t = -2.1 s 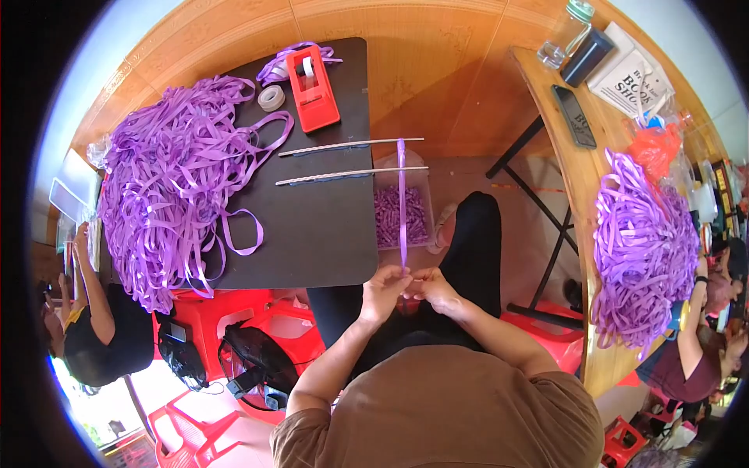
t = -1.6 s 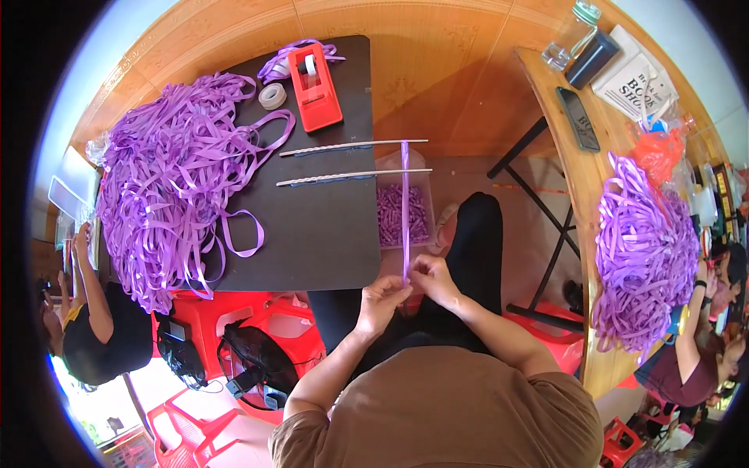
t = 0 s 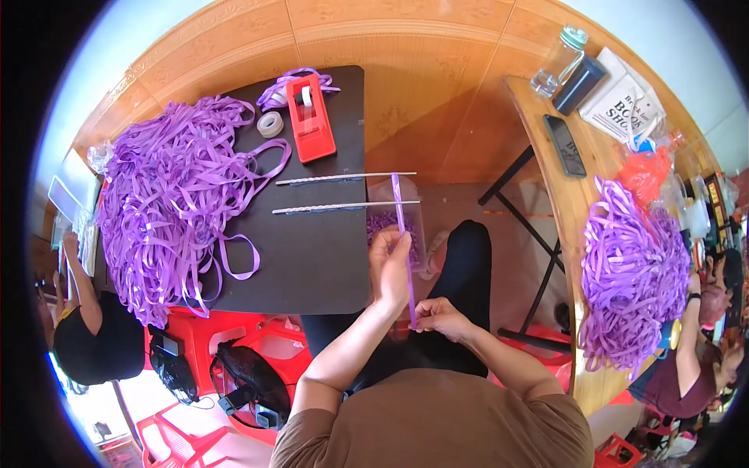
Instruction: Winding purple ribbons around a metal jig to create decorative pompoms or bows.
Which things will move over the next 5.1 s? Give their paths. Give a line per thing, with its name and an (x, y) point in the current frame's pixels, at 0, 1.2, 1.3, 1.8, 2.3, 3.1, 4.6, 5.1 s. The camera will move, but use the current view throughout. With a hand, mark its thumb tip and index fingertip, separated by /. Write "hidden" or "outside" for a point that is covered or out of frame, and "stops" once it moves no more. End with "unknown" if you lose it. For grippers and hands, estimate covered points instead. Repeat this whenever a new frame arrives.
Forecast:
purple ribbon strip: (406, 248) (441, 288) (447, 285) (452, 295) (434, 309) (437, 307) (444, 282) (441, 261)
left hand: (405, 236)/(403, 235) (438, 283)/(435, 278) (438, 286)/(434, 287) (441, 311)/(443, 288) (434, 298)/(448, 304) (425, 301)/(431, 290) (426, 295)/(435, 302) (432, 281)/(442, 287)
right hand: (417, 327)/(416, 323) (458, 274)/(440, 276) (460, 284)/(450, 282) (460, 290)/(458, 282) (453, 298)/(447, 293) (446, 286)/(442, 288) (451, 287)/(446, 268) (453, 238)/(450, 230)

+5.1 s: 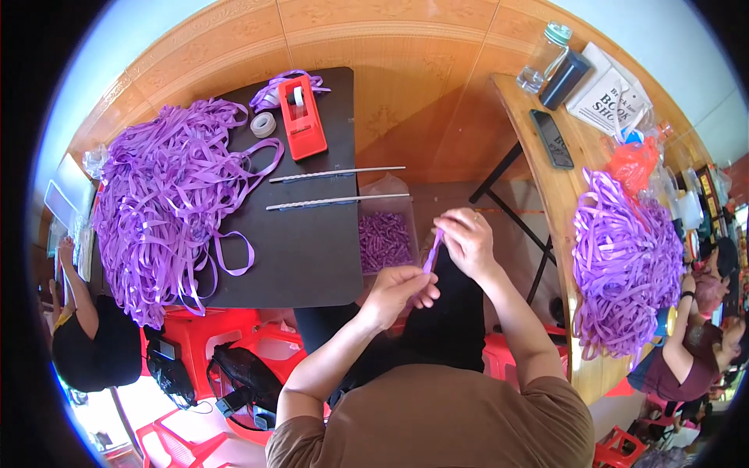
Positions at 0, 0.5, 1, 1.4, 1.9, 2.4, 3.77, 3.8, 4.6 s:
purple ribbon strip: (432, 255) (398, 184) (380, 197) (383, 232) (384, 238) stops
left hand: (424, 275)/(434, 281) (400, 208)/(407, 200) (384, 217)/(393, 211) (390, 278)/(399, 272) (387, 296)/(397, 293) (379, 306)/(389, 304) (384, 298)/(386, 287) (383, 301)/(385, 288) (392, 317)/(390, 313)
right hand: (443, 232)/(439, 224) (400, 156)/(392, 148) (372, 189)/(370, 182) (391, 293)/(386, 286) (397, 297)/(394, 298) (383, 265)/(386, 261) (392, 318)/(392, 319) stops

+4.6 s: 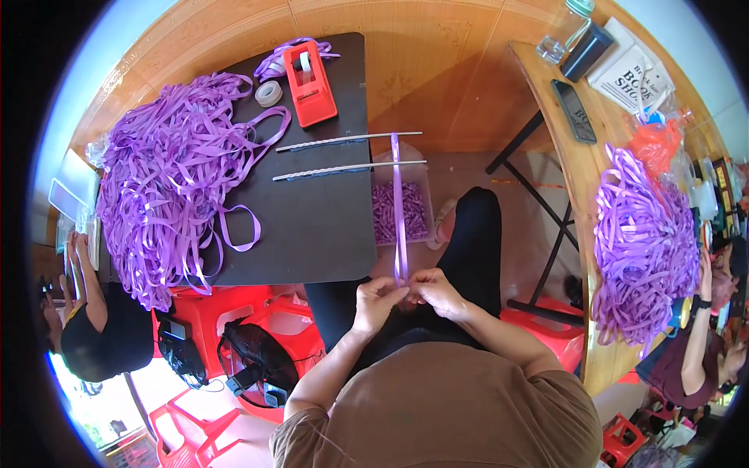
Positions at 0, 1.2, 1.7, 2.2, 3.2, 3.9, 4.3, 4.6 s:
purple ribbon strip: (399, 211) (403, 214) (412, 214) (420, 214) (450, 276) (441, 277) (417, 275) (438, 283)
left hand: (406, 290)/(404, 286) (414, 294)/(418, 290) (424, 233)/(421, 233) (407, 160)/(406, 157) (433, 274)/(438, 278) (438, 286)/(444, 289) (431, 290)/(432, 285) (424, 284)/(424, 267)
right hand: (408, 288)/(407, 292) (418, 298)/(415, 299) (424, 297)/(421, 297) (435, 282)/(434, 278) (462, 273)/(456, 269) (451, 280)/(446, 274) (451, 280)/(444, 277) (439, 267)/(439, 266)

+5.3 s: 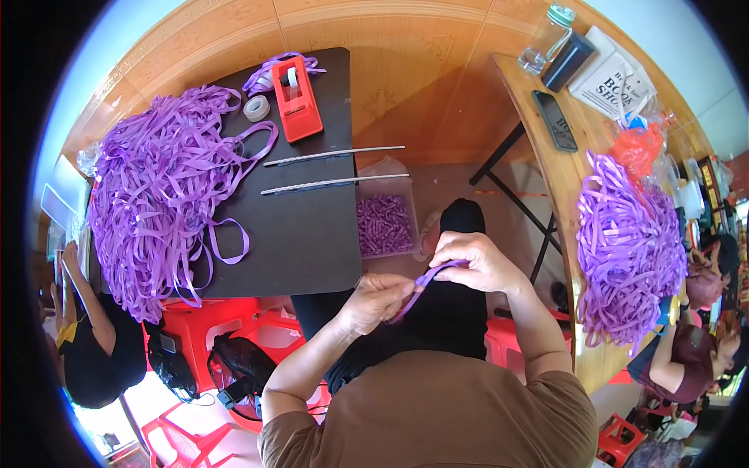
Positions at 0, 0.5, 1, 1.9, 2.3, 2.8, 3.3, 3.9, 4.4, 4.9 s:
purple ribbon strip: (424, 281) (423, 264) (419, 212) (379, 174) (388, 212) (376, 217) (379, 210) (385, 217) (382, 228) (383, 222)
left hand: (408, 286)/(419, 289) (406, 281)/(416, 283) (416, 233)/(421, 226) (384, 191)/(387, 180) (398, 253)/(406, 247) (375, 281)/(385, 276) (366, 281)/(372, 274) (361, 281)/(365, 276) (390, 298)/(391, 286) (394, 301)/(390, 294)
right hand: (441, 278)/(437, 266) (441, 253)/(437, 239) (429, 190)/(428, 178) (376, 186)/(370, 178) (397, 274)/(390, 268) (392, 265)/(390, 272) (390, 272)/(396, 278) (397, 270)/(404, 272) (395, 294)/(396, 299) (393, 298)/(395, 300)

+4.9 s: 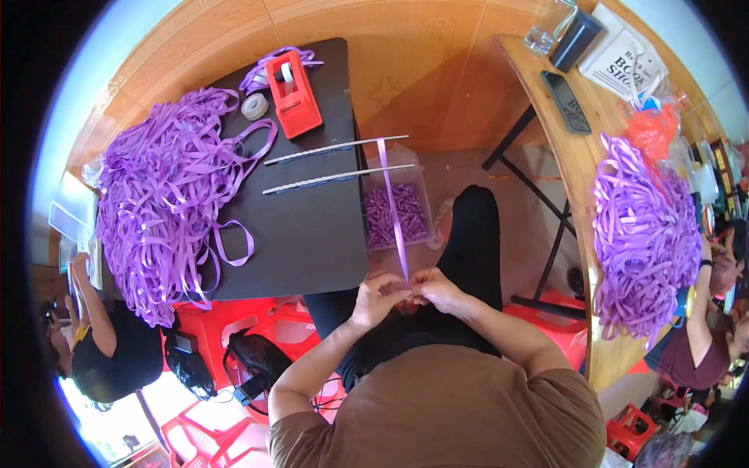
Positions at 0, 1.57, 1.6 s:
left hand: (407, 293)/(403, 287) (407, 235)/(413, 233) (408, 232)/(413, 231)
right hand: (407, 291)/(408, 292) (418, 292)/(422, 291) (419, 292)/(424, 290)

